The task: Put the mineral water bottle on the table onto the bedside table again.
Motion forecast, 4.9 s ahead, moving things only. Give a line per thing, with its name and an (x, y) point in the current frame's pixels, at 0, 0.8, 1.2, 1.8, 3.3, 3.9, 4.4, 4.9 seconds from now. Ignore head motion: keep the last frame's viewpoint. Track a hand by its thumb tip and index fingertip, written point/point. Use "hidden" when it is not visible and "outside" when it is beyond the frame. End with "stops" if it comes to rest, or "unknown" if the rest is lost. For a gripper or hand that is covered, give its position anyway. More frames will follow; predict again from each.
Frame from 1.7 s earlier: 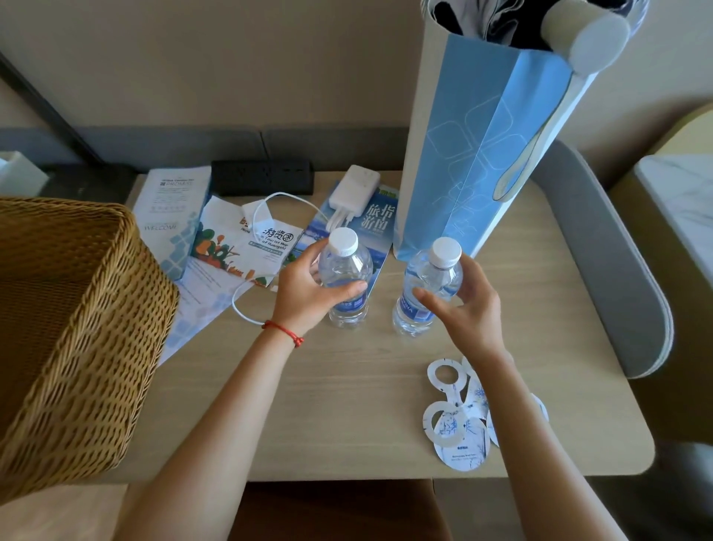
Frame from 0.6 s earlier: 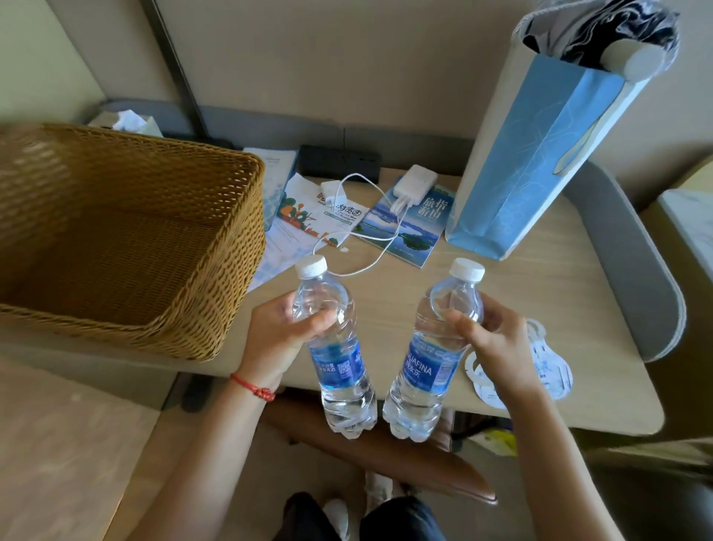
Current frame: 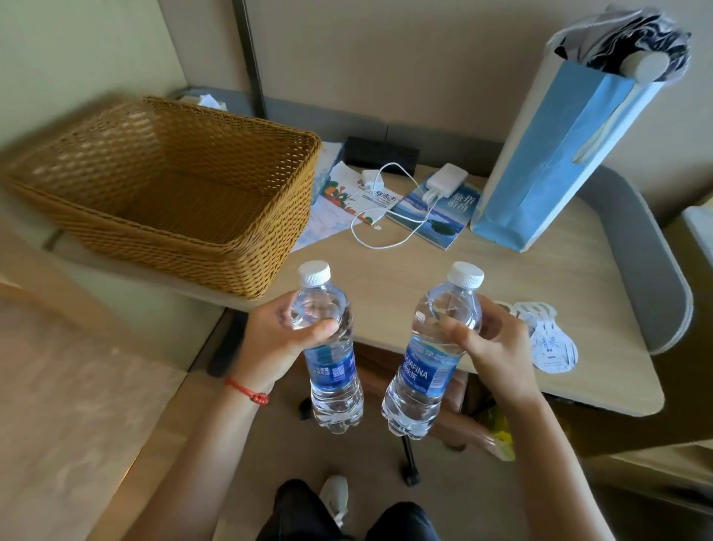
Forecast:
clear water bottle with blue label: (329, 351) outside hidden hidden hidden hidden hidden hidden
clear water bottle with blue label: (432, 354) outside outside hidden hidden hidden hidden hidden
left hand: (337, 324)/(335, 307) outside unknown
right hand: (449, 328)/(440, 307) outside outside unknown

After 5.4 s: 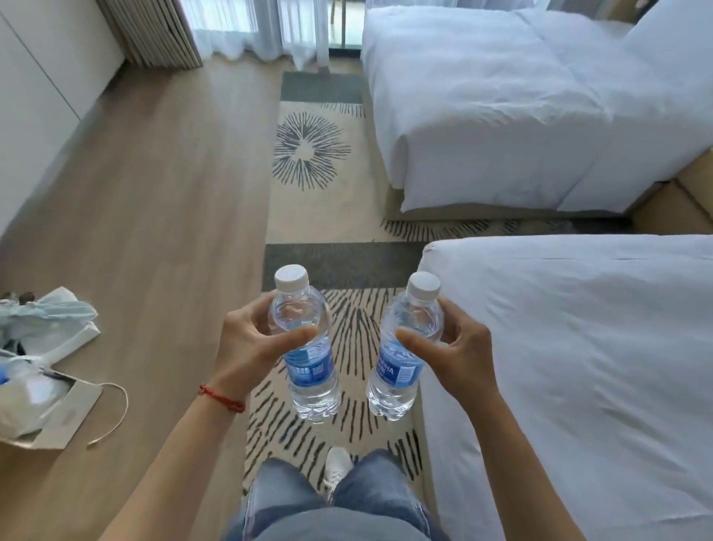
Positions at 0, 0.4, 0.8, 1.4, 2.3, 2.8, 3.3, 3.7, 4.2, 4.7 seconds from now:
clear water bottle with blue label: (306, 348) (310, 167) (350, 78) (479, 41) (666, 33) outside outside outside outside outside
clear water bottle with blue label: (403, 348) (379, 179) (399, 98) (514, 60) (694, 54) outside outside outside outside outside
left hand: (317, 333)/(310, 299) (319, 149)/(314, 140) (362, 71)/(360, 59) (490, 31)/(492, 31) (681, 25)/(684, 30) outside outside outside outside outside
right hand: (397, 336)/(410, 299) (377, 158)/(387, 148) (399, 76)/(411, 77) (521, 43)/(535, 46) (712, 35)/outside outside outside outside outside outside

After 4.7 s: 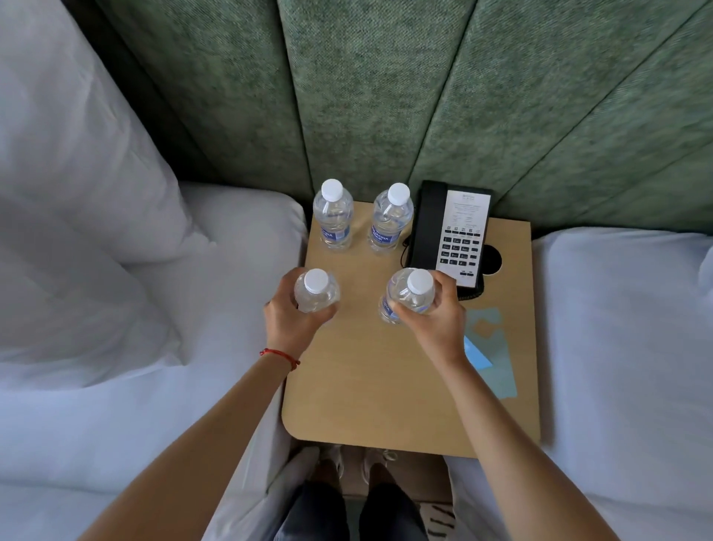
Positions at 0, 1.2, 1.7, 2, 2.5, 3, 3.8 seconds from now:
clear water bottle with blue label: (319, 293) (323, 297) (340, 262) stops
clear water bottle with blue label: (407, 296) (404, 296) (395, 266) (390, 258) (384, 265) stops
left hand: (340, 306)/(311, 271) (340, 306)/(319, 274) (353, 268)/(335, 234) (353, 266)/(338, 235) (350, 271)/(342, 233) (353, 262)/(333, 229) (344, 194)/(336, 186)
right hand: (389, 303)/(422, 276) (389, 311)/(417, 276) (381, 278)/(404, 241) (375, 270)/(397, 235) (370, 278)/(388, 239) (388, 264)/(408, 233) (389, 198)/(396, 189)

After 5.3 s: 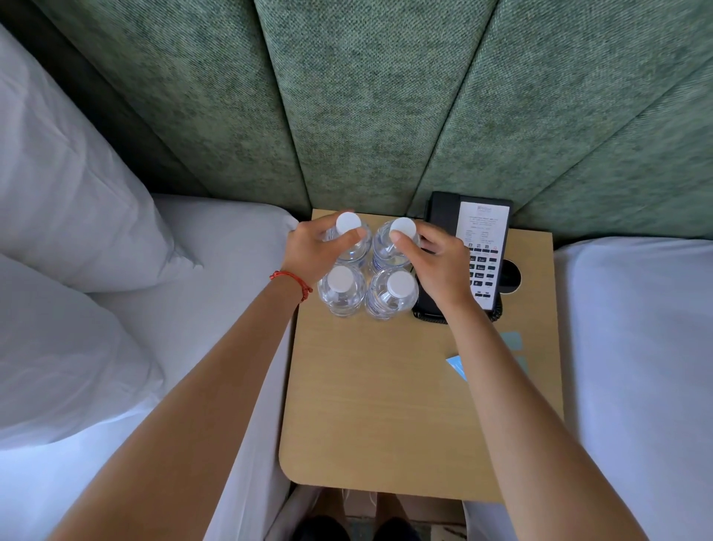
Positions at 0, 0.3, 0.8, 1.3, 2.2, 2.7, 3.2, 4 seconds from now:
left hand: (361, 228)/(358, 219) (361, 229)/(356, 223) (349, 234)/(343, 217) (318, 300)/(323, 272) (358, 300)/(334, 265) stops
right hand: (394, 232)/(394, 226) (393, 233)/(395, 226) (396, 239)/(402, 225) (414, 291)/(413, 268) (381, 307)/(401, 263) stops

